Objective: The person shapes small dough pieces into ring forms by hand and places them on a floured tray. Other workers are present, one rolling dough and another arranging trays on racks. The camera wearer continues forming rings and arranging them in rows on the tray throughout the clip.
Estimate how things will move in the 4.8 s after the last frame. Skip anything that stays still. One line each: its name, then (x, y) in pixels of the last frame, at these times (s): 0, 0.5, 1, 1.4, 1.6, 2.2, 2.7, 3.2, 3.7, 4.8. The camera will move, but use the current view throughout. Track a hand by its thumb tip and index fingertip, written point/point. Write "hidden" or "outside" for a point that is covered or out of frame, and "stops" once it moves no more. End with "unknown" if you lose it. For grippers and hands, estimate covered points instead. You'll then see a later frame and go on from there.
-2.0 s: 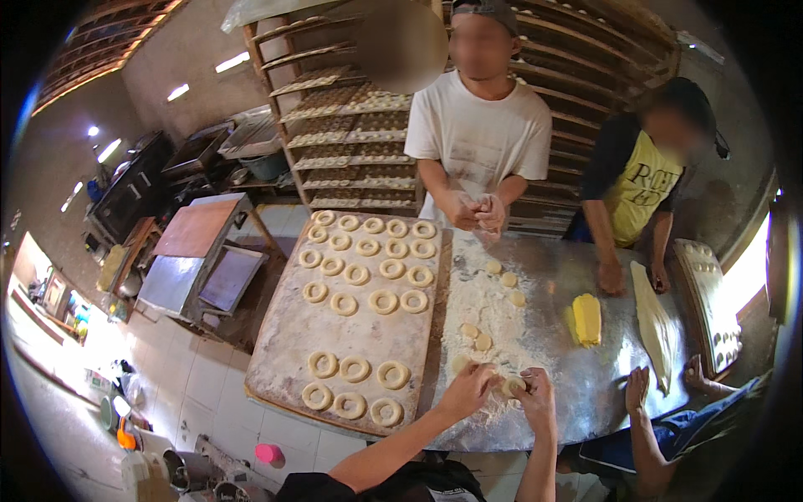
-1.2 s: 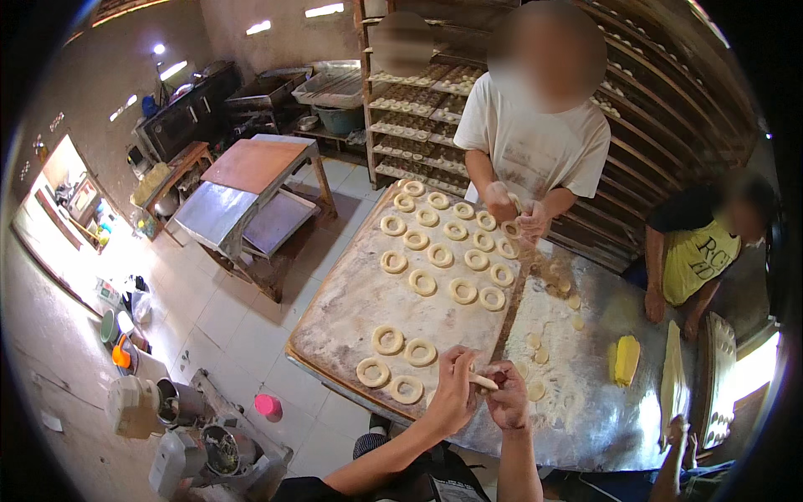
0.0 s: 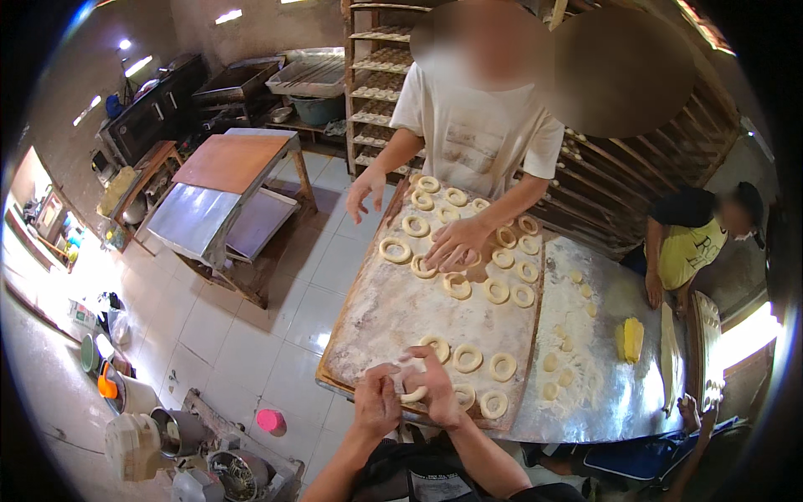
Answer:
dough piece shaped into a ring: (413, 393) (417, 377) (378, 374) stops
dough piece shaped into a ring: (548, 390) (548, 390) (548, 390) (548, 390) (548, 390) (548, 390) (548, 390) (555, 394) (558, 391) (412, 399)
left hand: (388, 377)/(390, 369) (400, 359)/(401, 348) (361, 349)/(335, 326) (399, 367)/(396, 341) (446, 365)/(459, 353) (445, 363)/(452, 355) (477, 373)/(491, 364) (551, 397)/(543, 391) (550, 397)/(559, 376) (408, 378)/(407, 367)
right hand: (409, 386)/(398, 353) (410, 369)/(407, 338) (394, 360)/(414, 316) (442, 370)/(443, 346) (472, 385)/(470, 370) (463, 382)/(465, 369) (551, 398)/(553, 390) (554, 400)/(564, 387) (550, 389)/(568, 361) (416, 399)/(409, 388)

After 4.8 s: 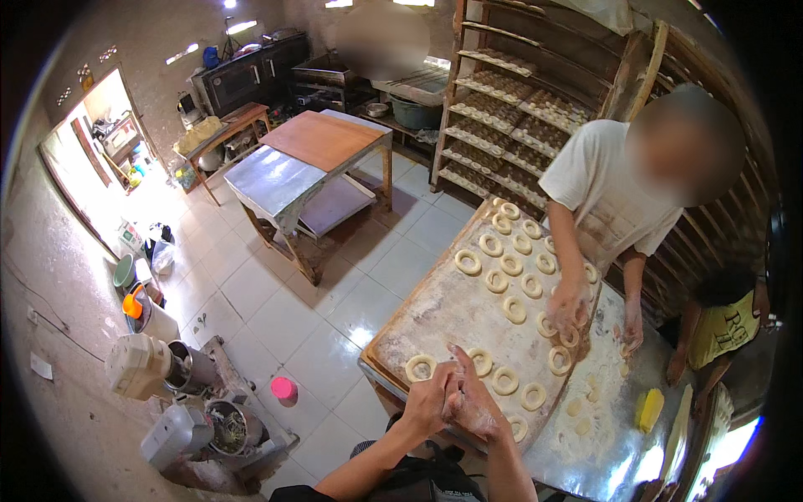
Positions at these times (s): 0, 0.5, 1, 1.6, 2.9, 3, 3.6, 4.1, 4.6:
dough piece shaped into a ring: (450, 397) (419, 368) (396, 345) stops
dough piece shaped into a ring: hidden hidden hidden hidden (569, 428) (578, 430) (611, 431) hidden hidden
left hand: (451, 378)/(454, 367) (424, 345)/(425, 335) (391, 346)/(372, 313) (392, 355)/(376, 318) (565, 433)/(562, 425) (575, 435)/(570, 426) (606, 437)/(606, 425) (639, 406)/(641, 397) (621, 425)/(626, 408)
right hand: (453, 399)/(449, 387) (423, 345)/(428, 322) (403, 342)/(418, 310) (402, 347)/(409, 329) (569, 427)/(578, 424) (573, 433)/(582, 425) (603, 439)/(627, 412) (613, 408)/(627, 385) (613, 415)/(614, 398)

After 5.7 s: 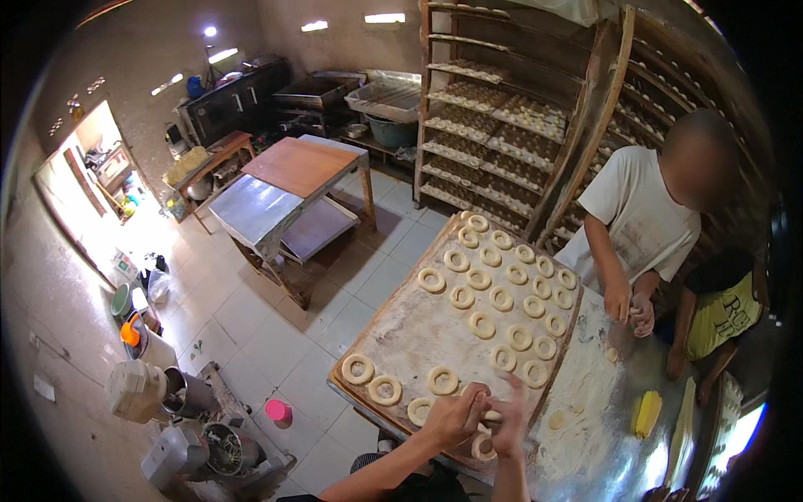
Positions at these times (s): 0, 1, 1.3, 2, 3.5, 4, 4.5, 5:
dough piece shaped into a ring: (492, 415) (410, 367) stops
dough piece shaped into a ring: (556, 420) (556, 420) (556, 420) (553, 421) (533, 426) (433, 372) (400, 344) (386, 339)
left hand: (482, 396)/(483, 391) (405, 342)/(396, 314) (408, 365)/(413, 327) (486, 393)/(492, 368) (515, 404)/(516, 392) (421, 358)/(426, 345) (395, 322)/(391, 314) (383, 350)/(380, 315)
right hand: (508, 405)/(497, 377) (429, 361)/(451, 331) (420, 367)/(435, 331) (551, 424)/(562, 423) (564, 411)/(541, 391) (429, 367)/(441, 338) (397, 316)/(410, 310) (392, 350)/(395, 323)

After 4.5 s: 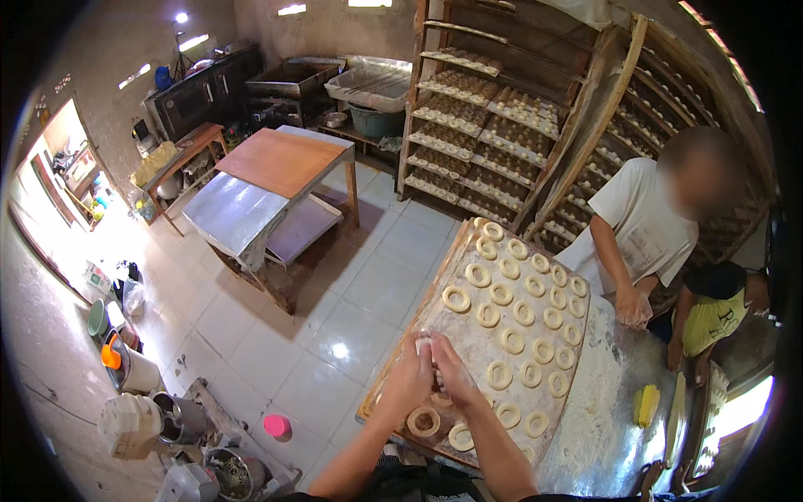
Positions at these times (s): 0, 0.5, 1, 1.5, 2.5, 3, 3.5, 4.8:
dough piece shaped into a ring: (435, 374) (415, 366) (413, 376) stops
dough piece shaped into a ring: hidden hidden hidden (587, 411) (595, 423) (577, 437) (538, 418) (439, 338)
left hand: (425, 350)/(417, 339) (410, 376)/(403, 340) (405, 380)/(392, 336) (483, 383)/(479, 350) (586, 426)/(603, 408) (574, 416)/(571, 403) (524, 399)/(519, 390) (444, 290)/(425, 277)
right hand: (430, 345)/(435, 331) (418, 375)/(419, 346) (448, 376)/(458, 344) (585, 408)/(593, 402) (592, 427)/(598, 404) (608, 417)/(595, 402) (552, 408)/(534, 376) (460, 301)/(487, 286)

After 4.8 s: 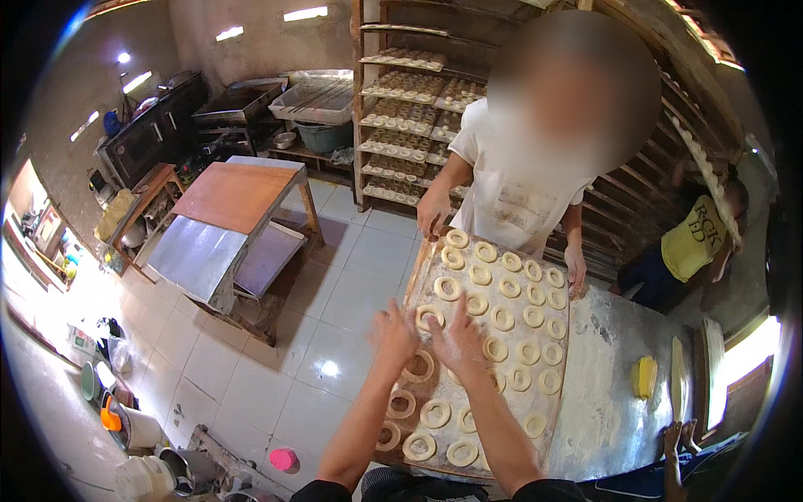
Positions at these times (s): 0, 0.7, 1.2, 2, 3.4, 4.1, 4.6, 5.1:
dough piece shaped into a ring: hidden hidden hidden (496, 452) (569, 417) (557, 426) (574, 448) (552, 430)
left hand: (415, 313)/(394, 302) (356, 370)/(334, 342) (316, 447)/(309, 436) (476, 446)/(473, 436) (553, 414)/(565, 389) (538, 418)/(540, 408) (545, 427)/(549, 418) (541, 433)/(532, 419)
right hand: (433, 322)/(459, 300) (501, 384)/(530, 344) (586, 448)/(595, 433) (502, 448)/(508, 436) (575, 418)/(568, 403) (544, 427)/(547, 400) (568, 448)/(553, 413) (544, 436)/(542, 413)

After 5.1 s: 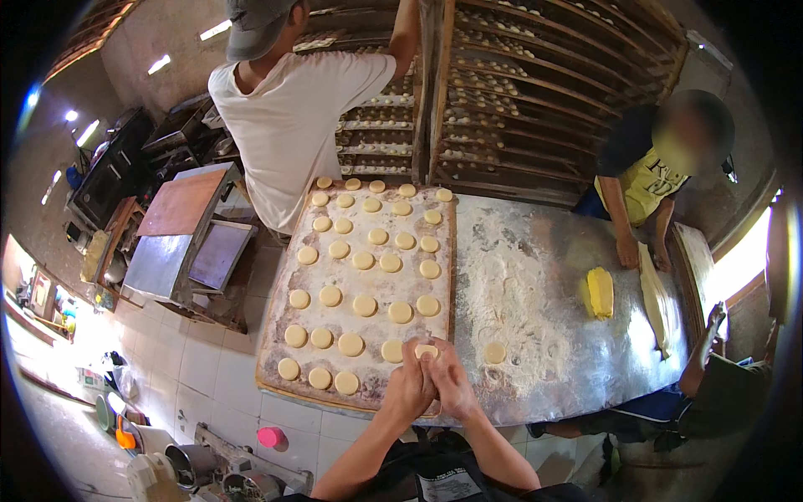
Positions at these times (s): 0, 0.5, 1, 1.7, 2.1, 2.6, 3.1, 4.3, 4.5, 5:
dough piece shaped into a ring: (427, 353) (414, 389) stops
dough piece shaped into a ring: (494, 353) (494, 353) (494, 353) (519, 366) (519, 355) (494, 345) (467, 362) (437, 336) (424, 353) (425, 355)
flat dough disc: (393, 351) (393, 351) (393, 351) (499, 333) stops
left hand: (432, 361)/(421, 346) (410, 390)/(392, 357) (406, 386)/(390, 351) (497, 331)/(495, 323) (507, 363)/(502, 355) (486, 347)/(482, 329) (445, 348)/(438, 338) (433, 331)/(426, 320) (420, 336)/(407, 314) (416, 352)/(404, 320)
right hand: (430, 362)/(436, 338) (424, 391)/(437, 353) (431, 374)/(444, 352) (520, 369)/(525, 362) (513, 364)/(521, 348) (481, 344)/(492, 316) (474, 337)/(452, 320) (442, 331)/(459, 320) (439, 343)/(471, 322) (458, 354)/(478, 335)

